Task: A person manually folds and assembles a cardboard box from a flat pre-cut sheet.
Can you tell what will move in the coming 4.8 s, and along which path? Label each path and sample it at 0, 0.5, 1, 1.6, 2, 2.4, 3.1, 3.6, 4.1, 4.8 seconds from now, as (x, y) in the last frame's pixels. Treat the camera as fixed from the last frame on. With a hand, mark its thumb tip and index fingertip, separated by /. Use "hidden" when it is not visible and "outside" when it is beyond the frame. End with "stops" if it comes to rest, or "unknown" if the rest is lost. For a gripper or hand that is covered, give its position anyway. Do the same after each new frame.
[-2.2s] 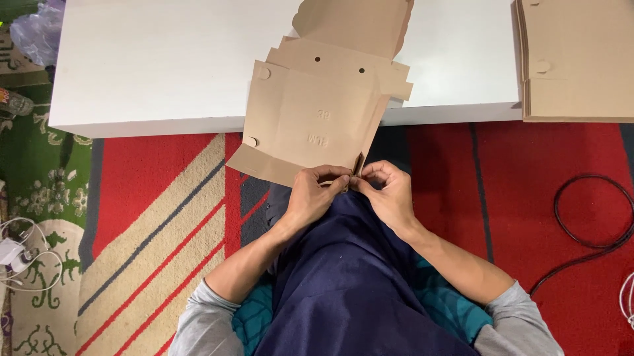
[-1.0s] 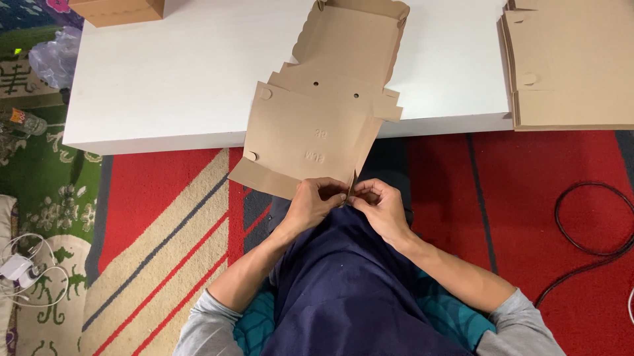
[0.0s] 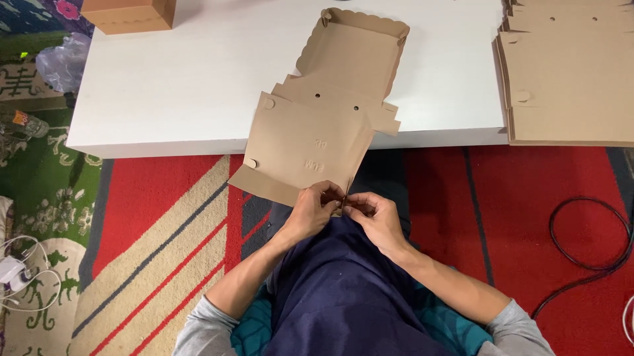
left hand: (339, 203)/(346, 196) (344, 202)/(344, 197) (343, 201)/(341, 197) (343, 203)/(342, 197) (343, 206)/(345, 197) (344, 207)/(347, 199) (346, 205)/(349, 195) (346, 206)/(361, 197) (297, 175)/(281, 164) (326, 195)/(330, 186)
right hand: (341, 210)/(346, 199) (346, 208)/(349, 197) (346, 208)/(349, 197) (347, 208)/(351, 193) (346, 207)/(351, 192) (345, 206)/(351, 192) (344, 204)/(351, 189) (348, 202)/(360, 186) (403, 169)/(410, 164) (389, 162)/(410, 142)

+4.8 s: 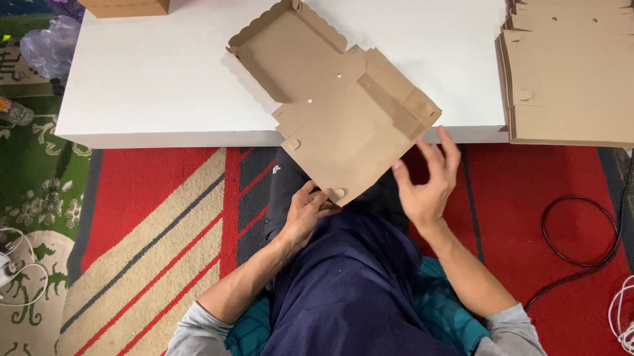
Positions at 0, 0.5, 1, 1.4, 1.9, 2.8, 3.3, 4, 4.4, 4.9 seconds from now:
brown cardboard box with scalloped lid: (335, 102) (339, 103) (336, 103) (336, 106) (336, 110) (336, 115) (334, 114) (330, 113) (326, 110) (325, 106)
left hand: (329, 190)/(332, 181) (346, 193)/(342, 186) (344, 194)/(341, 187) (349, 194)/(345, 186) (352, 197)/(346, 191) (356, 205)/(347, 192) (354, 202)/(347, 194) (350, 200)/(344, 194) (348, 196)/(340, 192) (352, 192)/(343, 188)
right hand: (396, 157)/(418, 138) (345, 200)/(348, 191) (355, 193)/(352, 192) (365, 174)/(370, 167) (360, 175)/(364, 171) (362, 193)/(360, 168) (373, 186)/(374, 183) (367, 184)/(365, 184) (363, 184)/(358, 189) (361, 185)/(355, 186)

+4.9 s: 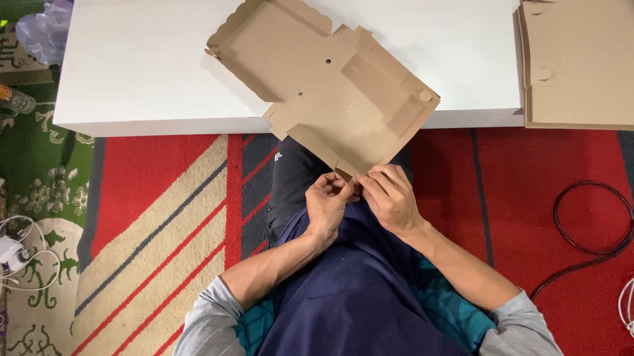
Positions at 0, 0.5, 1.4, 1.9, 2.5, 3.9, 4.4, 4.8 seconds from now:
left hand: (355, 181)/(347, 177) (353, 179)/(343, 175) (350, 179)/(340, 173) (353, 179)/(344, 171) (353, 183)/(341, 175) (355, 192)/(360, 186) (356, 192)/(361, 190) (352, 193)/(356, 192)

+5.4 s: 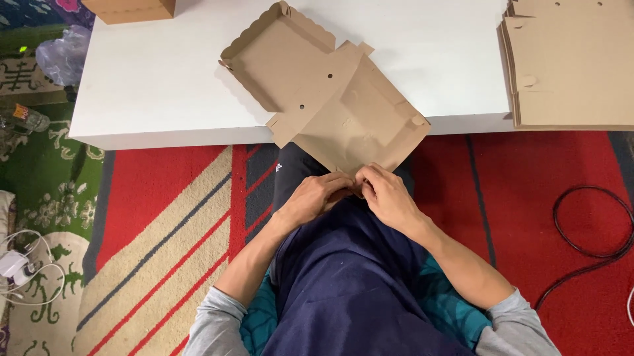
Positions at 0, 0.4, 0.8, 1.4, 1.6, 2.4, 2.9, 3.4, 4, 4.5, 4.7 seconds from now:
brown cardboard box with scalloped lid: (326, 100) (326, 98) (327, 96) (325, 95) (325, 95) (325, 96) (325, 99) (320, 132) (323, 132) (329, 134) (336, 141)
left hand: (351, 192)/(355, 191) (353, 193)/(358, 190) (351, 188)/(357, 187) (348, 188)/(356, 186) (349, 188)/(356, 187) (345, 186)/(354, 186) (348, 192)/(353, 188) (293, 180)/(269, 170) (301, 166)/(263, 151) (290, 170)/(272, 136) (292, 175)/(288, 143)
right hand: (365, 183)/(359, 184) (364, 183)/(357, 182) (363, 181)/(357, 181) (361, 181)/(356, 181) (361, 182)/(356, 183) (362, 182)/(356, 181) (359, 187)/(356, 181) (321, 243)/(320, 219) (386, 132)/(412, 111) (387, 151)/(407, 120) (389, 164)/(399, 132)

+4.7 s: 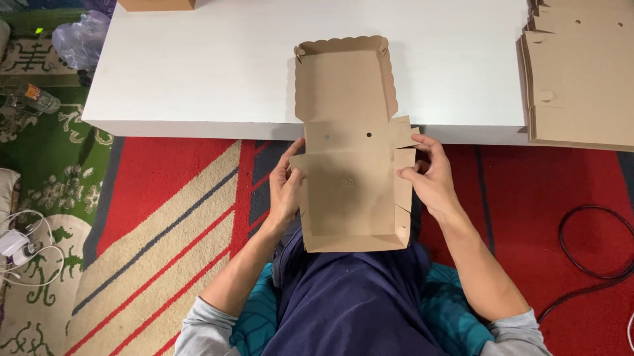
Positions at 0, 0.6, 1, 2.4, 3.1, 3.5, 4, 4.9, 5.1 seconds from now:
brown cardboard box with scalloped lid: (350, 144) (351, 142) (350, 142) (352, 156) (356, 167) (364, 158) (346, 156) stops
left hand: (302, 176)/(300, 144) (304, 167)/(307, 135) (304, 164)/(311, 140) (299, 156)/(309, 158) (321, 155)/(313, 152) (329, 163)/(301, 136) (381, 203)/(376, 186) (367, 196)/(369, 194) (366, 198)/(368, 194)
right hand: (402, 172)/(414, 140) (402, 169)/(400, 133) (385, 161)/(396, 124) (387, 167)/(395, 156) (390, 159)/(396, 160) (406, 151)/(403, 151) (367, 170)/(374, 168) (357, 193)/(367, 182) (361, 197)/(369, 183)

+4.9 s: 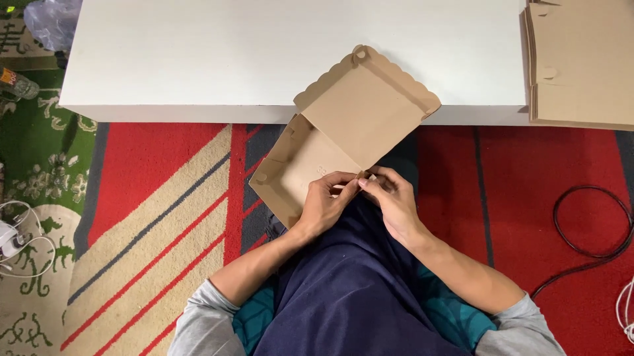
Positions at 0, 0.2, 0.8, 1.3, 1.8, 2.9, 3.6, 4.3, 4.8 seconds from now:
right hand: (351, 179)/(361, 167) (355, 183)/(363, 168) (360, 183)/(369, 172) (360, 184)/(366, 175) (365, 187)/(366, 179) (367, 190)/(370, 174) (363, 185)/(372, 174) (358, 188)/(365, 174) (356, 184)/(367, 172)

